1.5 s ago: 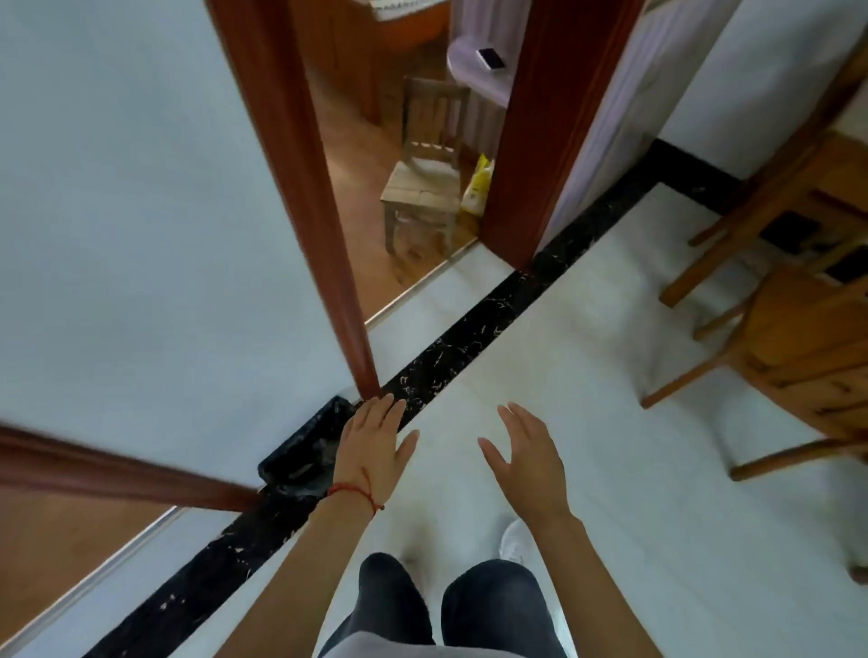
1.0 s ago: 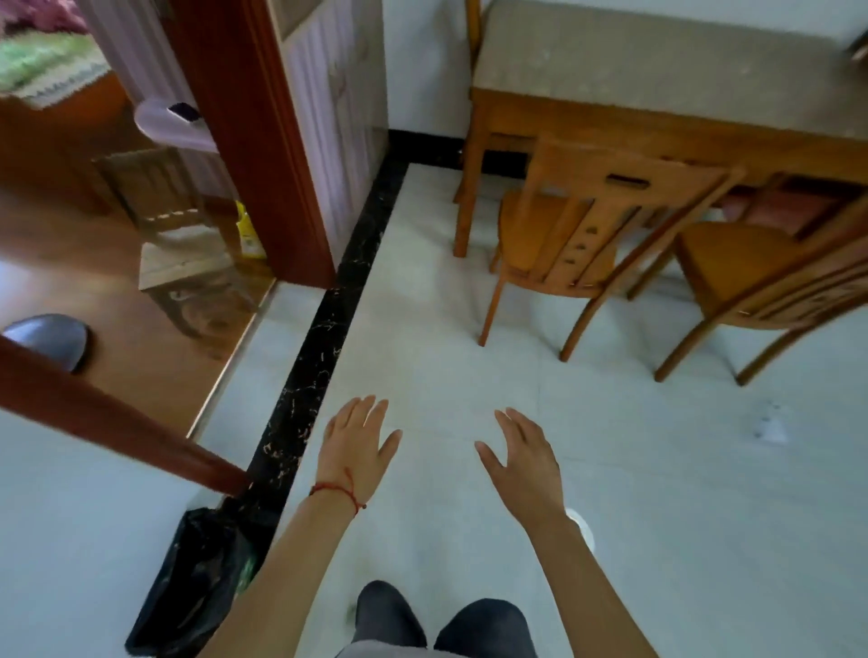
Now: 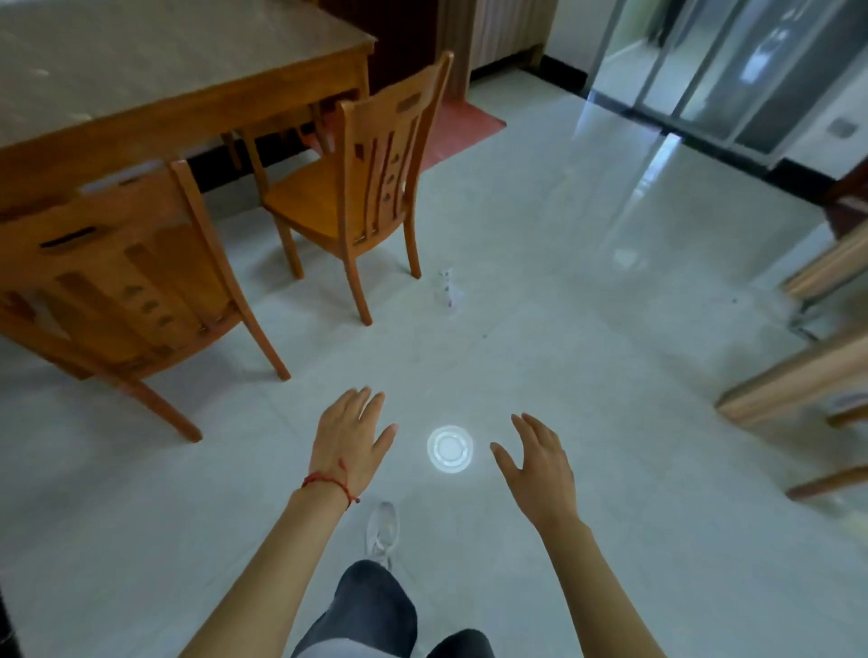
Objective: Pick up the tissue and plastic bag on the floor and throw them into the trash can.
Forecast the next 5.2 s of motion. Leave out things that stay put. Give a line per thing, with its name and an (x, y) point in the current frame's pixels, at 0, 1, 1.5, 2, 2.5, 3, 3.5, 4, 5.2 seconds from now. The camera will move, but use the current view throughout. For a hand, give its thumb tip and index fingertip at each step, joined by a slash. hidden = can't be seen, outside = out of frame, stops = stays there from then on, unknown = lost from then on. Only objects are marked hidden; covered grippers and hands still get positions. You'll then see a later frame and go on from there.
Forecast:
left hand: (395, 421)/(377, 393) (465, 230)/(453, 219) (488, 182)/(475, 175) (486, 155)/(475, 153) (482, 170)/(469, 175) (468, 223)/(457, 224) (459, 267)/(452, 269) (455, 287)/(454, 292) (439, 281)/(444, 280)
right hand: (495, 442)/(515, 411) (537, 249)/(551, 240) (549, 188)/(557, 184) (534, 154)/(541, 153) (515, 170)/(514, 169) (495, 214)/(494, 210) (481, 254)/(479, 249) (468, 270)/(466, 264) (446, 274)/(445, 276)

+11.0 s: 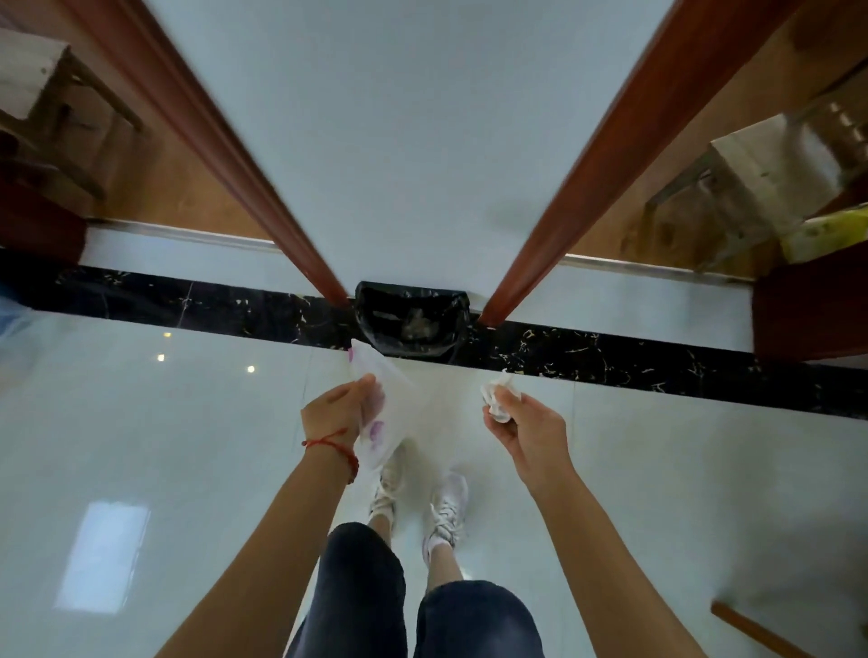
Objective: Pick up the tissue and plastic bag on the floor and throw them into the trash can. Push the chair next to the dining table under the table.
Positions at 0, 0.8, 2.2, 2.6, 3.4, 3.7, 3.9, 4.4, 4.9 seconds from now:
crumpled white tissue: (499, 400) (488, 375) (429, 314) (429, 314) hidden hidden hidden hidden hidden
clear plastic bag with purple print: (381, 404) (402, 333) (403, 307) (403, 307) hidden hidden hidden hidden hidden
left hand: (372, 379)/(376, 386) (387, 314)/(389, 324) (365, 334)/(357, 319) (372, 333)/(363, 308) (499, 355)/(483, 304) (630, 392)/(595, 325) (665, 439)/(632, 365) outside outside
right hand: (493, 387)/(489, 395) (482, 360)/(476, 361) (428, 312)/(443, 311) (444, 331)/(464, 310) (626, 404)/(643, 377) (718, 482)/(751, 452) (743, 564)/(790, 545) outside outside

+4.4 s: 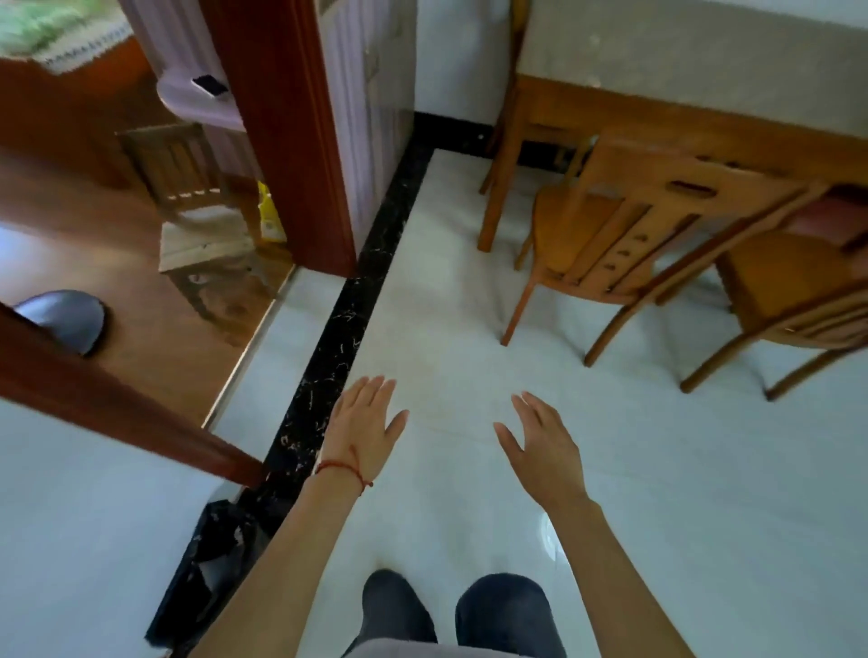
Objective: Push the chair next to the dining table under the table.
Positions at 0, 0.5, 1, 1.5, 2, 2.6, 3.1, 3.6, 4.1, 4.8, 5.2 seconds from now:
wooden dining chair with slatted back: (617, 244) (617, 244) (617, 244) (617, 244) (617, 244) (621, 237) (620, 236) (623, 216) (629, 191) (637, 154) (636, 140)
left hand: (405, 403)/(390, 370) (625, 414)/(608, 373) (697, 364)/(674, 331) (687, 231)/(666, 208) (692, 176)/(666, 171) (669, 150)/(667, 170) (670, 153)/(658, 170) (668, 135)/(662, 148) (669, 109)/(661, 126) (670, 77)/(672, 82) (664, 62)/(665, 68)
right hand: (499, 421)/(515, 390) (724, 476)/(739, 450) (798, 412)/(803, 388) (782, 256)/(790, 246) (786, 190)/(780, 199) (757, 169)/(753, 174) (753, 167)/(745, 175) (750, 147)/(748, 148) (740, 125)/(729, 140) (731, 89)/(721, 109) (722, 75)/(713, 96)

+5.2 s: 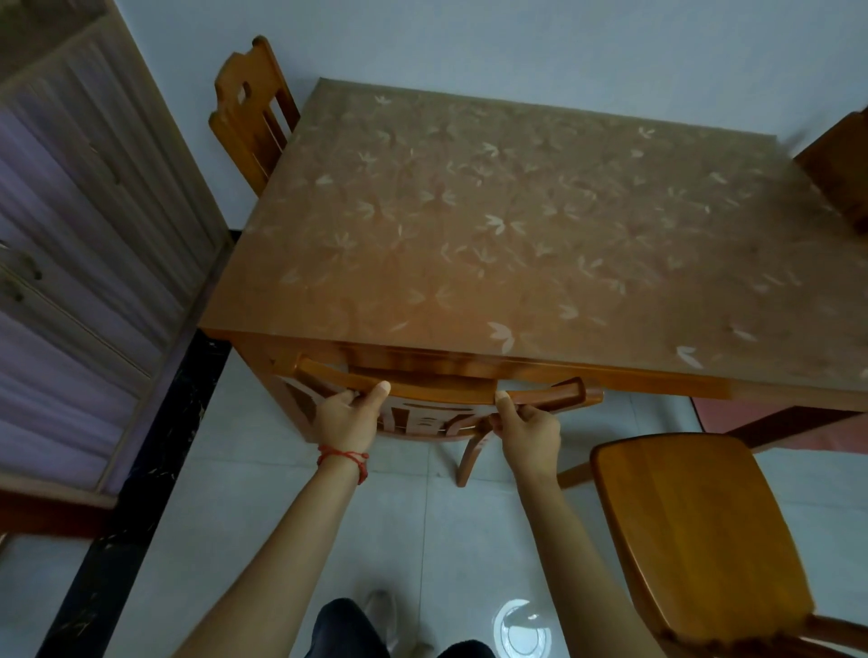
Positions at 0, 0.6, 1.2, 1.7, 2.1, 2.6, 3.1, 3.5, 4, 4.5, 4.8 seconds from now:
wooden dining chair with slatted back: (426, 400) (431, 392) (428, 396) (526, 458) stops
left hand: (386, 379)/(383, 400) (390, 363)/(388, 378) (385, 387)/(381, 387) (462, 453)/(439, 410) (584, 485)/(575, 438) (713, 612)/(734, 566) outside outside outside outside outside
right hand: (500, 390)/(493, 421) (498, 371)/(494, 408) (506, 399)/(501, 403) (562, 486)/(583, 457) (681, 556)/(710, 537) outside outside outside unknown

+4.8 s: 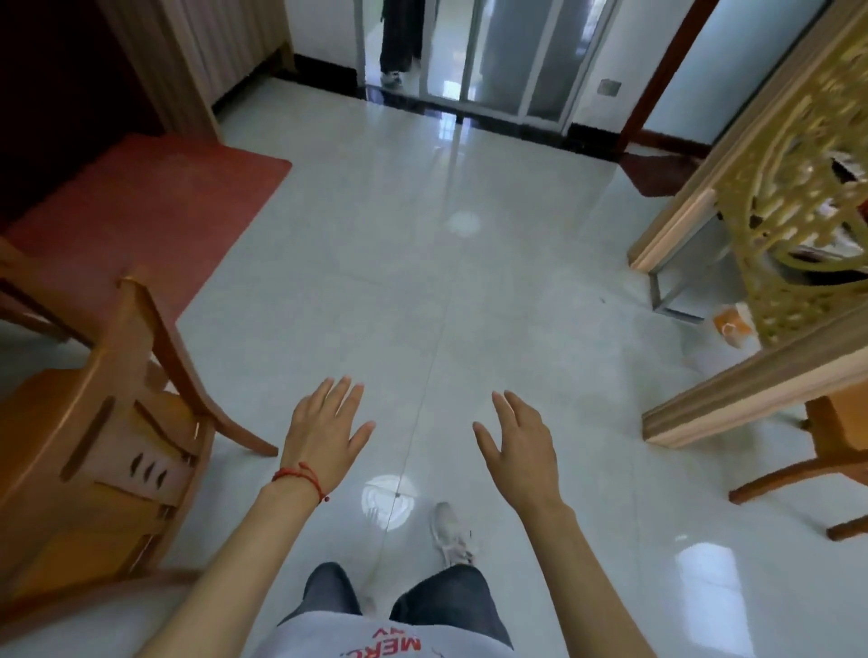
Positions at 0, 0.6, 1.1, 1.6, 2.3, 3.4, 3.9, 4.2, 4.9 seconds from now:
wooden dining chair with slatted back: (108, 475) (108, 475) (108, 475) (108, 475) (125, 471) (7, 473) outside outside outside
left hand: (371, 415)/(356, 381) (286, 434)/(240, 429) (140, 513)/(73, 530) (29, 497)/(42, 492) outside/(28, 480) outside outside outside outside
right hand: (478, 423)/(496, 393) (363, 357)/(360, 340) (210, 406)/(188, 380) (120, 358)/(119, 369) (73, 354)/(97, 371) outside outside outside outside

